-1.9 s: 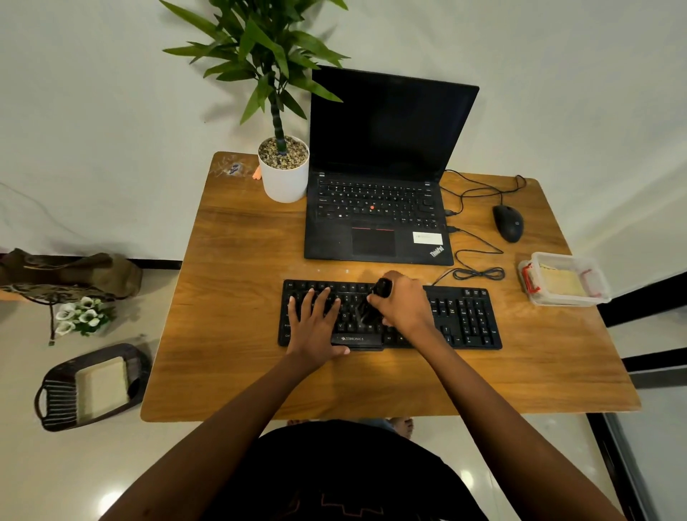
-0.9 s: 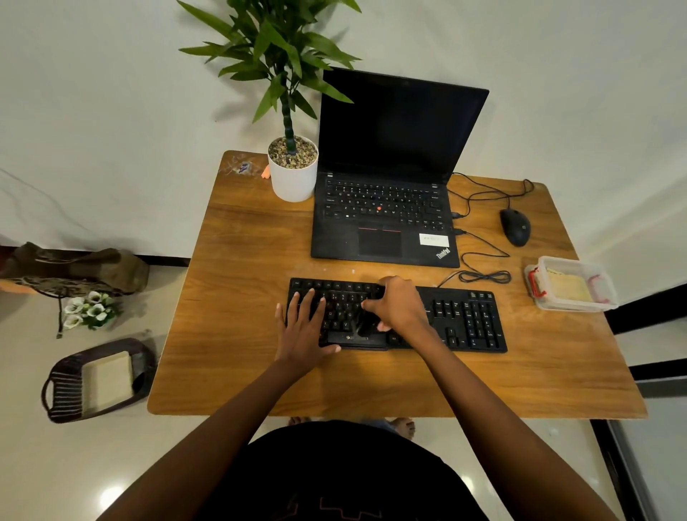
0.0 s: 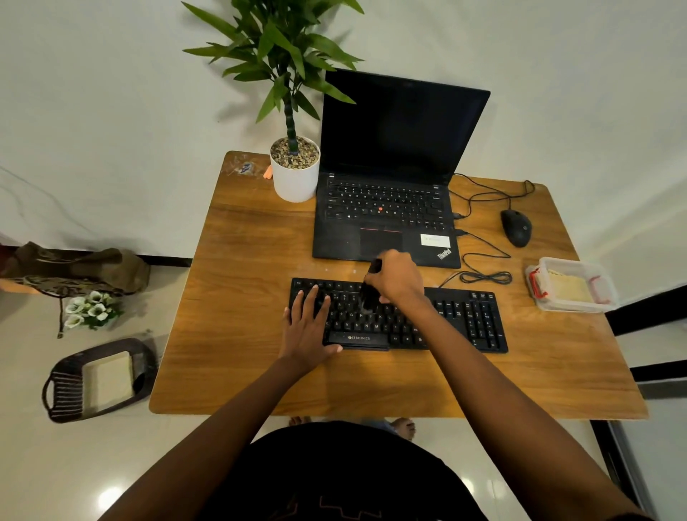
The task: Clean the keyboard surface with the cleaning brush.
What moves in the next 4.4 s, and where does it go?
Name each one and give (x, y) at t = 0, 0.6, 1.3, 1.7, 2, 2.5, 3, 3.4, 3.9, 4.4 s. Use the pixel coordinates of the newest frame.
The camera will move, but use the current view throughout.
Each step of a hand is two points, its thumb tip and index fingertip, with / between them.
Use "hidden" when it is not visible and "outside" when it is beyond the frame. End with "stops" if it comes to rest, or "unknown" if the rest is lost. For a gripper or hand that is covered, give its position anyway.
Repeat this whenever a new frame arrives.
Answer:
small black cleaning brush: (371, 284) (367, 279) (360, 297) (364, 288) (368, 284) (389, 304) (357, 315) (374, 307) (340, 324) (429, 338)
left hand: (342, 344)/(327, 292) (342, 343)/(325, 292) (341, 345)/(324, 288) (341, 346)/(327, 288) (341, 347)/(326, 289) (325, 339)/(294, 290) (317, 340)/(286, 297) stops
right hand: (366, 276)/(377, 272) (362, 274)/(375, 267) (355, 298)/(365, 289) (359, 288)/(369, 278) (365, 284)/(375, 276) (390, 312)/(393, 291) (354, 324)/(350, 298) (373, 316)/(372, 298) (337, 333)/(335, 315) (425, 346)/(438, 331)

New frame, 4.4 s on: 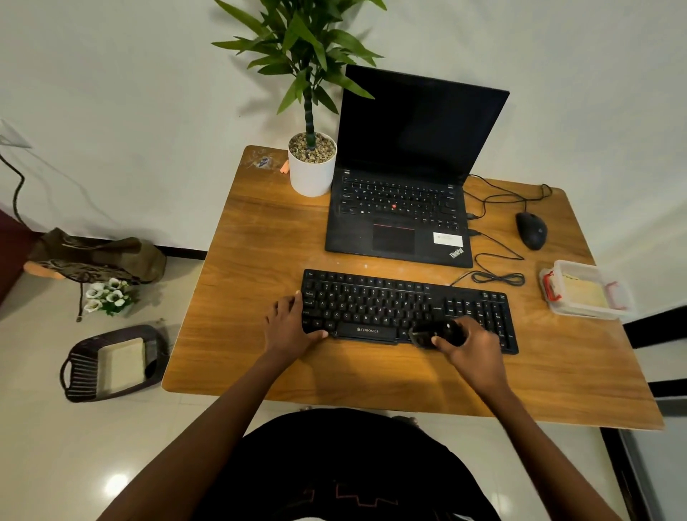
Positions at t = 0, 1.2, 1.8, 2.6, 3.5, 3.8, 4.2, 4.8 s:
small black cleaning brush: (439, 333) (349, 338) (340, 316) (335, 308) (373, 286) (348, 303) (387, 287) (389, 284)
left hand: (327, 329)/(297, 288) (315, 331)/(296, 295) (309, 335)/(299, 301) (305, 334)/(295, 304) (310, 331)/(295, 299) stops
right hand: (434, 341)/(448, 327) (340, 340)/(345, 318) (331, 324)/(334, 309) (329, 318)/(328, 303) (366, 296)/(367, 276) (344, 312)/(345, 296) (380, 299)/(380, 282) (384, 294)/(384, 272)

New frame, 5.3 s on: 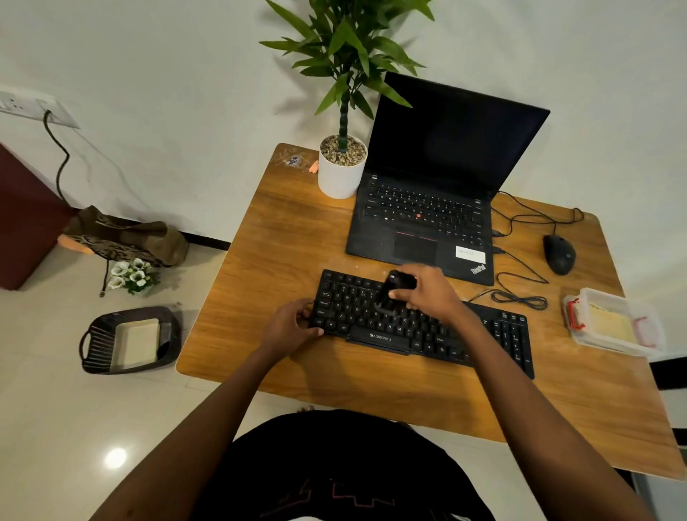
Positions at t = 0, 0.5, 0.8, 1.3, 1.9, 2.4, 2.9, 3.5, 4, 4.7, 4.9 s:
small black cleaning brush: (395, 289) (385, 282) (391, 286) (404, 286) (399, 281) (386, 276) (372, 271) (354, 268) (341, 278) (333, 274) (333, 277)
left hand: (322, 330)/(312, 296) (322, 329)/(313, 295) (331, 333)/(318, 282) (328, 333)/(317, 284) (328, 331)/(317, 284) (327, 330)/(317, 283) (320, 330)/(316, 300) (312, 328)/(318, 308) stops
right hand: (391, 295)/(391, 277) (382, 287)/(383, 267) (383, 292)/(384, 274) (397, 293)/(398, 276) (392, 283)/(397, 269) (380, 277)/(387, 263) (366, 273)/(369, 258) (347, 263)/(361, 258) (333, 276)/(346, 267) (327, 268)/(339, 258) (326, 271)/(338, 265)

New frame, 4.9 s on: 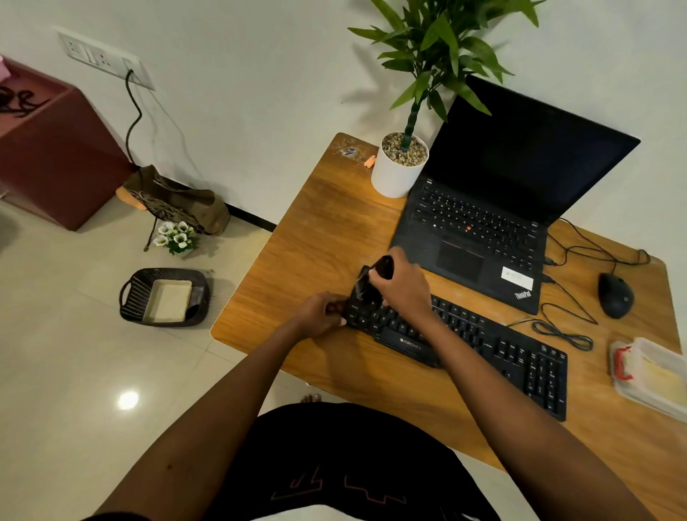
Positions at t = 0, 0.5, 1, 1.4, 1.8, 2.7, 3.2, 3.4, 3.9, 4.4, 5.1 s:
small black cleaning brush: (376, 275) (399, 279) (379, 299) (364, 297) (376, 305) (362, 316) (387, 304) (382, 294) (365, 282) (375, 270) (373, 282)
left hand: (343, 320)/(349, 301) (343, 320)/(350, 300) (342, 319)/(349, 300) (341, 321)/(344, 303) (340, 321)/(343, 300) (336, 316)/(336, 313) (339, 311)/(339, 309) (338, 317)/(336, 316) stops
right hand: (371, 268)/(383, 264) (392, 277)/(403, 263) (369, 301)/(381, 283) (357, 299)/(363, 281) (372, 312)/(371, 288) (355, 321)/(355, 299) (386, 309)/(384, 288) (377, 296)/(380, 278) (364, 282)/(363, 260) (372, 273)/(376, 257) (369, 284)/(372, 266)

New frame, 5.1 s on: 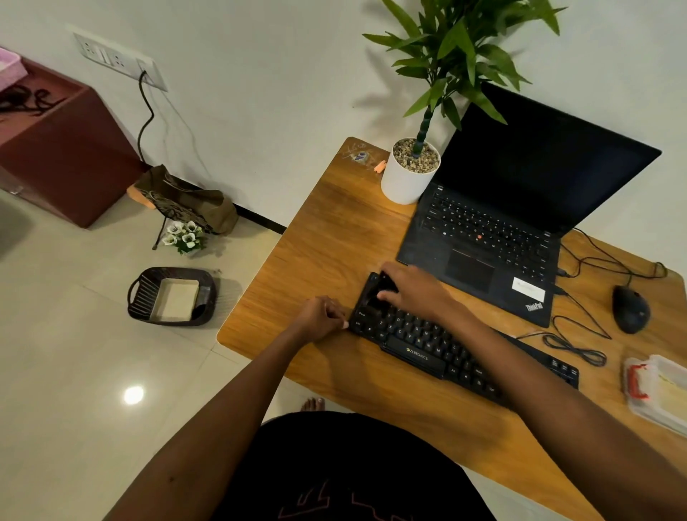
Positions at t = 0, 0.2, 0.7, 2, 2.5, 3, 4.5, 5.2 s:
small black cleaning brush: (381, 290) (405, 265) (404, 293) (419, 332) (446, 300) (444, 295) (606, 392) (591, 389)
left hand: (343, 325)/(341, 323) (343, 325)/(341, 322) (344, 325)/(341, 323) (378, 342)/(385, 280) (379, 345)/(377, 276) (394, 347)/(390, 277) (473, 388)/(494, 328) (471, 387)/(492, 330)
right hand: (378, 292)/(381, 274) (404, 270)/(407, 251) (398, 298)/(402, 282) (416, 338)/(415, 313) (447, 307)/(450, 285) (445, 301)/(447, 280) (595, 391)/(614, 391) (578, 386)/(596, 387)

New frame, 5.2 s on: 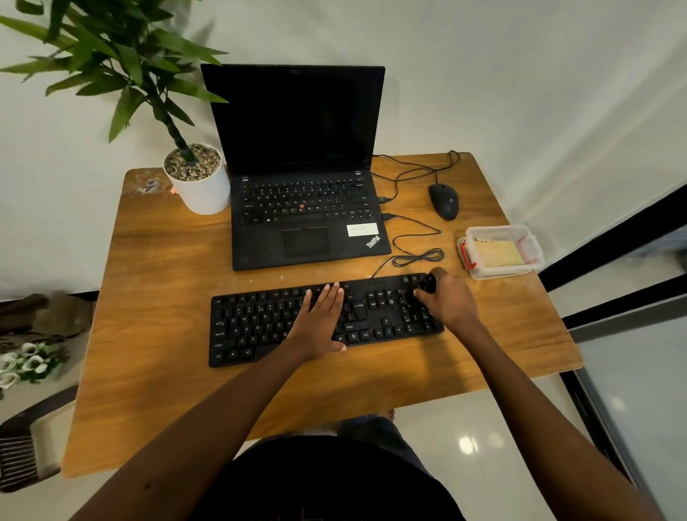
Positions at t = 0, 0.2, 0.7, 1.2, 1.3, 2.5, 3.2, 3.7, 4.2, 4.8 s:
small black cleaning brush: (426, 287) (428, 323) (407, 282) (395, 279) (388, 270) (380, 326) (369, 333) (337, 278) (296, 296) (220, 296)
left hand: (347, 343)/(340, 285) (346, 343)/(339, 283) (346, 344)/(337, 284) (346, 344)/(337, 284) (345, 344)/(336, 285) (327, 345)/(312, 288) (316, 347)/(300, 290) (305, 349)/(283, 291) (280, 344)/(247, 291) (228, 352)/(192, 314)
right hand: (416, 291)/(430, 283) (425, 319)/(430, 311) (399, 284)/(414, 275) (389, 278)/(401, 272) (387, 271)/(402, 261) (378, 323)/(387, 315) (363, 330)/(371, 320) (344, 281)/(336, 267) (297, 298)/(286, 283) (224, 303)/(216, 285)

